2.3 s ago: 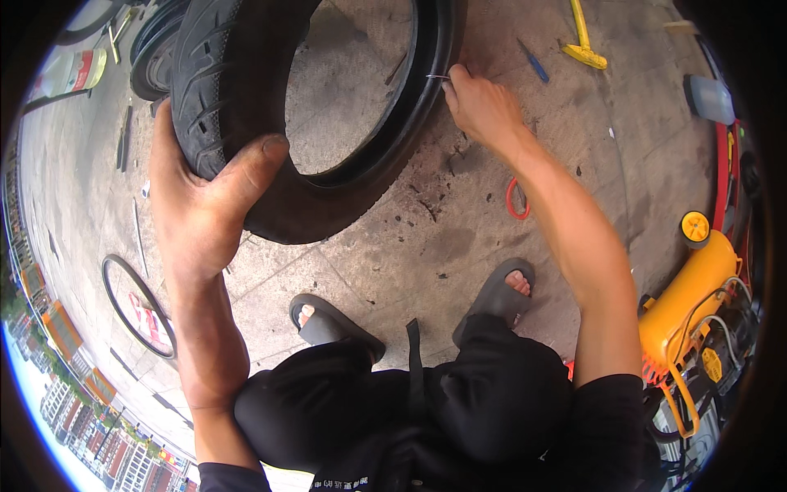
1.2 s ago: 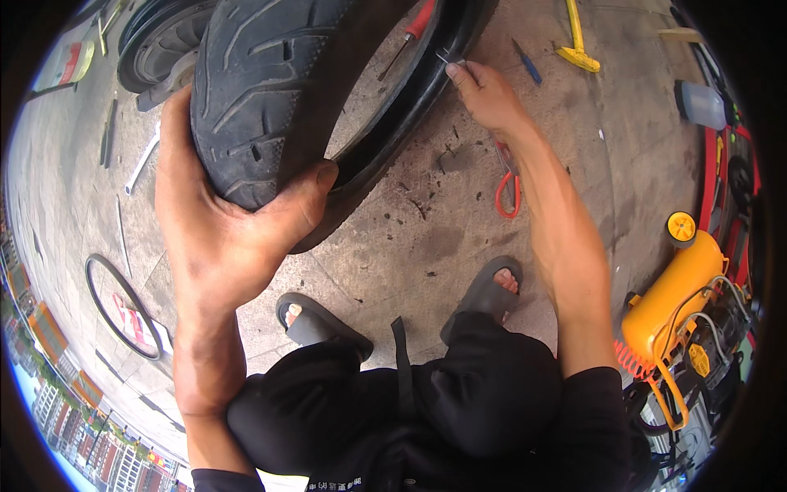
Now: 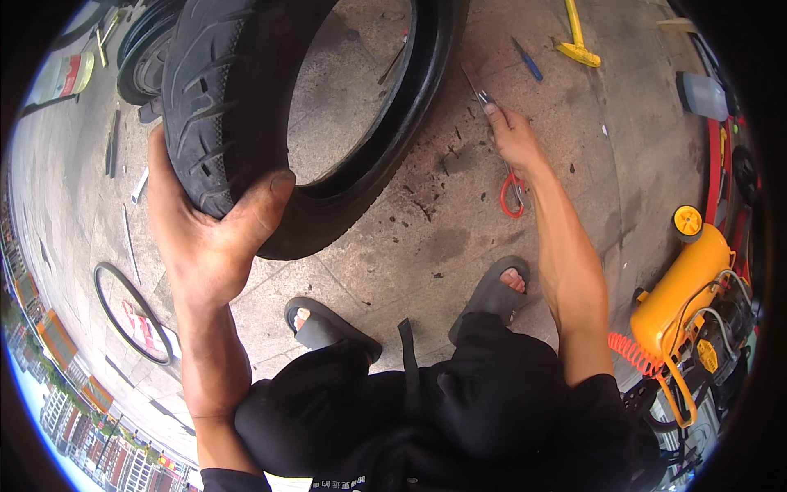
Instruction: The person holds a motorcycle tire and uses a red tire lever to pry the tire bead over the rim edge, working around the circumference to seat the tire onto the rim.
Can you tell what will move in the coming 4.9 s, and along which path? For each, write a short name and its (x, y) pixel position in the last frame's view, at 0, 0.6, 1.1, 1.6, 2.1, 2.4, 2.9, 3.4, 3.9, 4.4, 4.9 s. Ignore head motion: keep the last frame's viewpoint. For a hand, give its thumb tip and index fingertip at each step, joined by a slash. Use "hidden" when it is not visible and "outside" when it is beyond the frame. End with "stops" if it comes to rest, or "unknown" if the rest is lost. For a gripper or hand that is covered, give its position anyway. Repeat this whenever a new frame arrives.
black motorcycle tire: (264, 98) (304, 117) (321, 103) (330, 111) (341, 126) (358, 200) (392, 198) (409, 218) (396, 225) (379, 202) (372, 186)
red-handled metal tire lever: (486, 102) (427, 75) (426, 62) (434, 53) (436, 44) hidden hidden hidden hidden hidden hidden
left hand: (288, 172)/(212, 98) (326, 209)/(236, 127) (335, 211)/(240, 126) (346, 208)/(250, 117) (405, 167)/(285, 48) (518, 121)/outside (584, 93)/outside (588, 120)/(510, 11) (579, 87)/outside (574, 73)/outside (584, 53)/outside
right hand: (480, 101)/(479, 115) (436, 86)/(432, 66) (423, 77)/(422, 62) (440, 61)/(434, 47) (444, 59)/(450, 53) (449, 51)/(452, 51) (451, 50)/(450, 50) (450, 56)/(455, 51) (437, 76)/(437, 70) (448, 38)/(461, 38) (457, 59)/(452, 39)

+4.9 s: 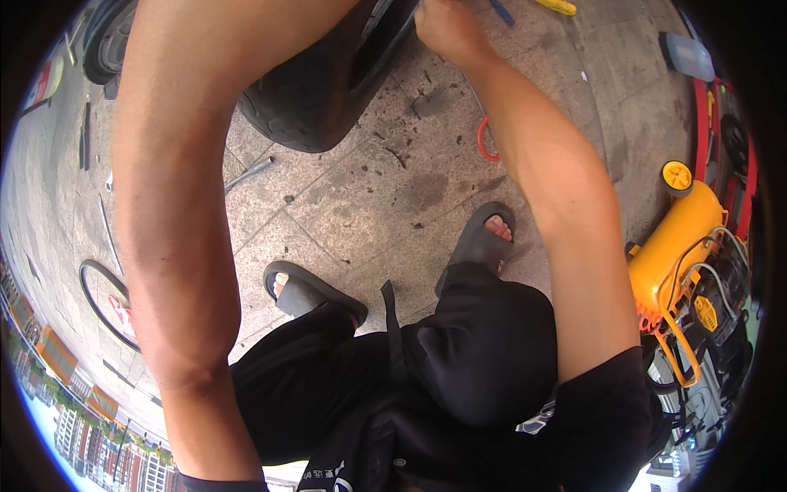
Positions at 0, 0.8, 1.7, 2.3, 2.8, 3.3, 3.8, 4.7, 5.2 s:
black motorcycle tire: (314, 86) (287, 73) (308, 97) (314, 89) (316, 92) (322, 118) (318, 98) (303, 45) (268, 82)
red-handled metal tire lever: hidden hidden hidden hidden hidden hidden hidden (355, 43) (327, 92)
left hand: outside outside outside outside outside outside outside outside (298, 155)/(199, 86)
right hand: (423, 6)/outside (409, 6)/outside outside outside outside/(420, 5) outside/(388, 0) (396, 7)/(401, 13) (380, 65)/(374, 64) (351, 104)/(354, 100)

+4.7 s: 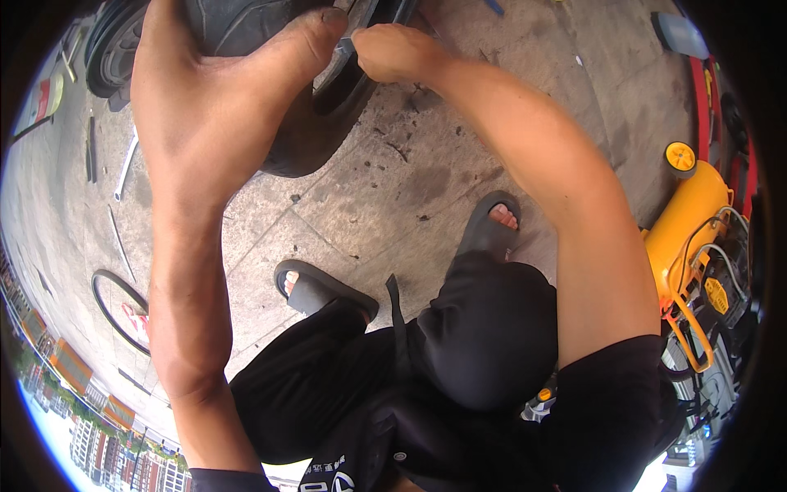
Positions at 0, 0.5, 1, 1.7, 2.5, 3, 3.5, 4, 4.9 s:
black motorcycle tire: (289, 49) (264, 85) (265, 136) (262, 148) (268, 97) (279, 132) (272, 140) (272, 145) (284, 148)
red-handled metal tire lever: (349, 43) (325, 92) (336, 89) (327, 103) (349, 64) (338, 80) (339, 59) (330, 76) hidden
left hand: outside (296, 150)/(200, 93) (305, 241)/(218, 210) (308, 245)/(212, 206) (295, 192)/(152, 117) (307, 224)/(193, 168) (303, 216)/(196, 162) (312, 217)/(200, 155) (321, 217)/(206, 149)
right hand: (375, 63)/(369, 62) (349, 102)/(352, 98) (358, 101)/(356, 96) (356, 98)/(351, 91) (367, 77)/(368, 75) (358, 87)/(361, 78) (350, 68)/(358, 69) (343, 72)/(349, 72) (344, 60)/(344, 56)

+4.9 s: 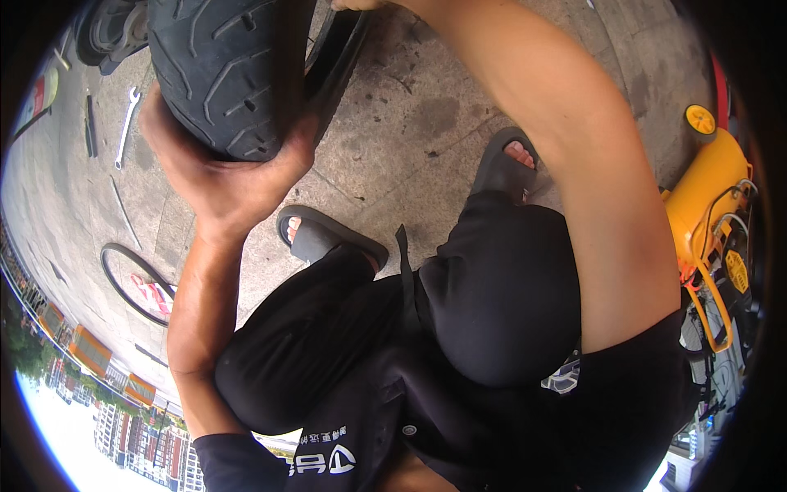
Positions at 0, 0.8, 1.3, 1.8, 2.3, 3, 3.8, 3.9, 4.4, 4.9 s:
black motorcycle tire: (258, 55) (261, 56) (260, 57) (256, 53) (205, 27) (252, 43) (248, 51) (245, 51) (238, 53) (242, 57)
red-handled metal tire lever: hidden hidden hidden (347, 19) (383, 13) (375, 22) (351, 66) (355, 55) (358, 63) (345, 73)
left hand: (304, 129)/(178, 66) (302, 133)/(170, 72) (306, 136)/(170, 72) (297, 186)/(165, 90) (235, 111)/(130, 44) (288, 165)/(201, 113) (292, 162)/(202, 114) (292, 162)/(203, 110) (287, 154)/(195, 106) (293, 160)/(193, 111)
right hand: (338, 0)/outside outside (339, 3)/(329, 0) (352, 21)/(367, 13) (389, 23)/(378, 8) (380, 32)/(385, 30) (358, 74)/(368, 69) (359, 72)/(370, 66) (367, 69)/(377, 63) (362, 75)/(371, 71)

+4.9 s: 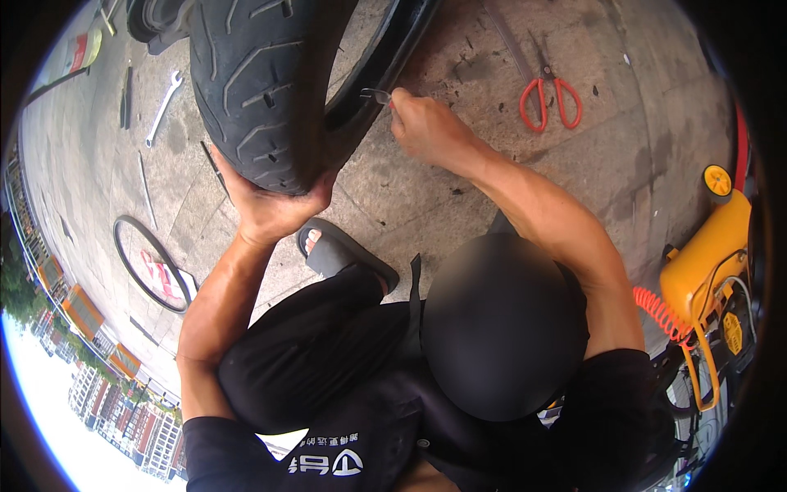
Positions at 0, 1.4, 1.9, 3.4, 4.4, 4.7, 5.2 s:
black motorcycle tire: (295, 71) (290, 74) (300, 75) (310, 73) (284, 53) (310, 71) (300, 90)
red-handled metal tire lever: (387, 101) (382, 115) (374, 108) (389, 86) (412, 25) (393, 84) (381, 89)
left hand: (328, 180)/(240, 114) (323, 179)/(242, 116) (325, 179)/(253, 117) (339, 177)/(252, 119) (314, 173)/(190, 96) (321, 201)/(210, 126) (320, 202)/(206, 135)
right hand: (403, 106)/(412, 103) (389, 127)/(396, 126) (394, 112)/(399, 116) (407, 93)/(412, 94) (419, 37)/(431, 33) (401, 92)/(407, 87) (401, 90)/(405, 92)

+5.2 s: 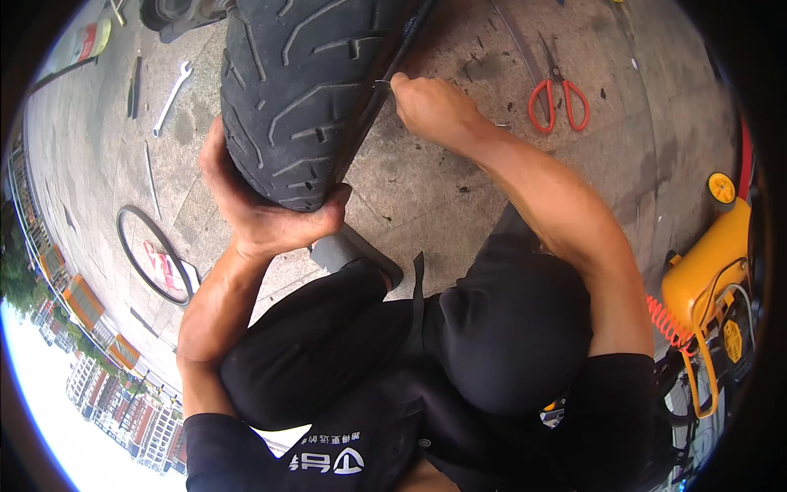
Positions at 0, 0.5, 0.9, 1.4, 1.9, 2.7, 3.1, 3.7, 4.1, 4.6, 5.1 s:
black motorcycle tire: (314, 80) (299, 84) (291, 82) (270, 71) (269, 74) (274, 72) (274, 67) (265, 67) (261, 70) (297, 80) (292, 84)
red-handled metal tire lever: (391, 85) (382, 104) (377, 124) (388, 130) (391, 104) (391, 113) (385, 119) (384, 116) (382, 114) (378, 104) (368, 108)
left hand: (329, 193)/(218, 120) (321, 192)/(204, 122) (318, 189)/(203, 122) (305, 164)/(195, 106) (311, 165)/(194, 99) (316, 155)/(199, 93) (317, 152)/(200, 91) (309, 139)/(196, 83) (307, 151)/(195, 93) (324, 200)/(210, 133) (315, 201)/(209, 137)
right hand: (412, 87)/(415, 89) (389, 117)/(397, 116) (388, 129)/(394, 124) (395, 138)/(404, 136) (392, 124)/(399, 118) (391, 125)/(402, 123) (392, 125)/(403, 122) (392, 138)/(399, 124) (399, 129)/(403, 118) (398, 116)/(398, 116) (390, 111)/(390, 109)

